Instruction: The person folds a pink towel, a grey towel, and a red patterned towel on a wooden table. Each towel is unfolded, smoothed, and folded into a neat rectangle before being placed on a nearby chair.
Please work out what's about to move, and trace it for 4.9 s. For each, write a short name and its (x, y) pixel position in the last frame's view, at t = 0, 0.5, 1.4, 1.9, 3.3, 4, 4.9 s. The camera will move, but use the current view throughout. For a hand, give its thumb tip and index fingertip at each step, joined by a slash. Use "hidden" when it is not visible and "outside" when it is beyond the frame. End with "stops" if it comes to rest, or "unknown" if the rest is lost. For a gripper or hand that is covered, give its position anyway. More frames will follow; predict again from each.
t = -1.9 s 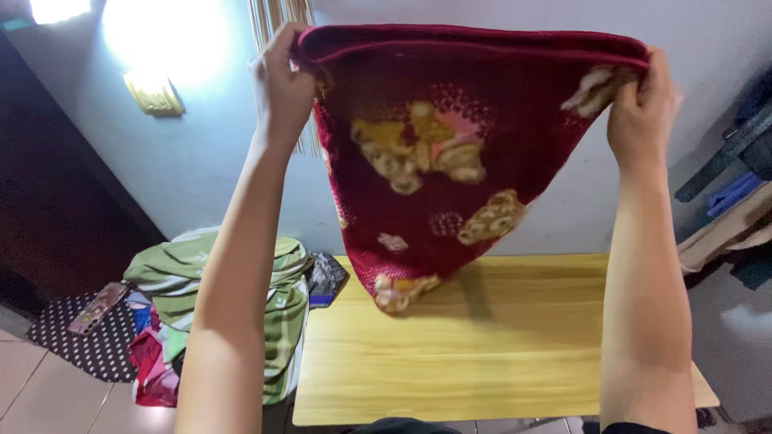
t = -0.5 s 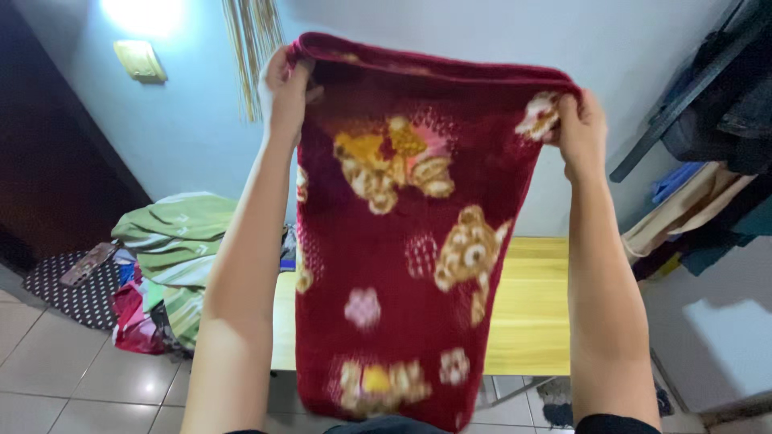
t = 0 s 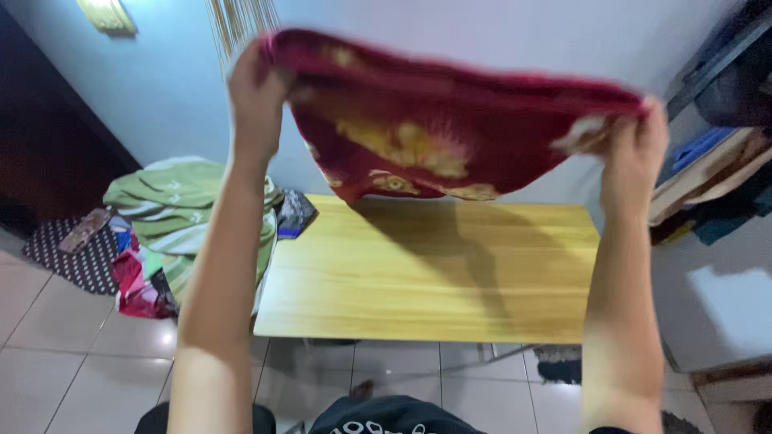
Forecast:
red teddy bear patterned towel: (440, 130) (390, 276) (385, 281) (382, 272) (378, 283) (373, 285) (377, 299)
left hand: (286, 71)/(282, 49) (311, 310)/(319, 302) (314, 257)/(316, 253) (324, 215)/(324, 216) (324, 253)/(309, 248) (306, 270)/(302, 274) (306, 326)/(293, 332)
right hand: (627, 112)/(619, 113) (489, 311)/(479, 307) (469, 261)/(464, 258) (446, 223)/(447, 224) (380, 310)/(389, 290) (400, 319)/(395, 300) (430, 327)/(439, 315)

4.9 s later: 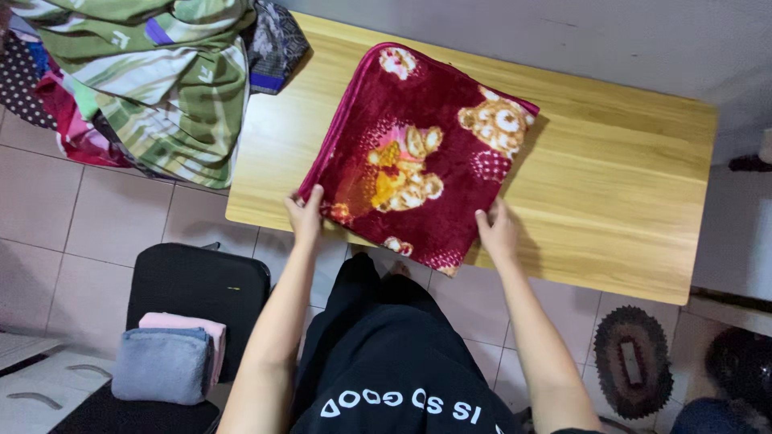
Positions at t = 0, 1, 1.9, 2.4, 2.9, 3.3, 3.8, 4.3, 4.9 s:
red teddy bear patterned towel: (416, 157) (444, 177) (444, 145) (448, 138) (448, 138) (448, 138) (450, 146) (446, 148) (426, 187)
left hand: (319, 187)/(304, 187) (336, 190)/(349, 182) (363, 79)/(362, 83) (435, 153)/(437, 128) (432, 120)/(416, 76) (406, 112)/(393, 70) (366, 174)/(384, 142) (359, 155)/(354, 120) (345, 116)/(343, 127)
right hand: (479, 213)/(495, 196) (554, 239)/(545, 221) (534, 126)/(538, 133) (449, 147)/(450, 126) (464, 127)/(488, 94) (497, 129)/(521, 101) (493, 211)/(519, 162) (531, 186)/(546, 163) (519, 155)/(523, 151)

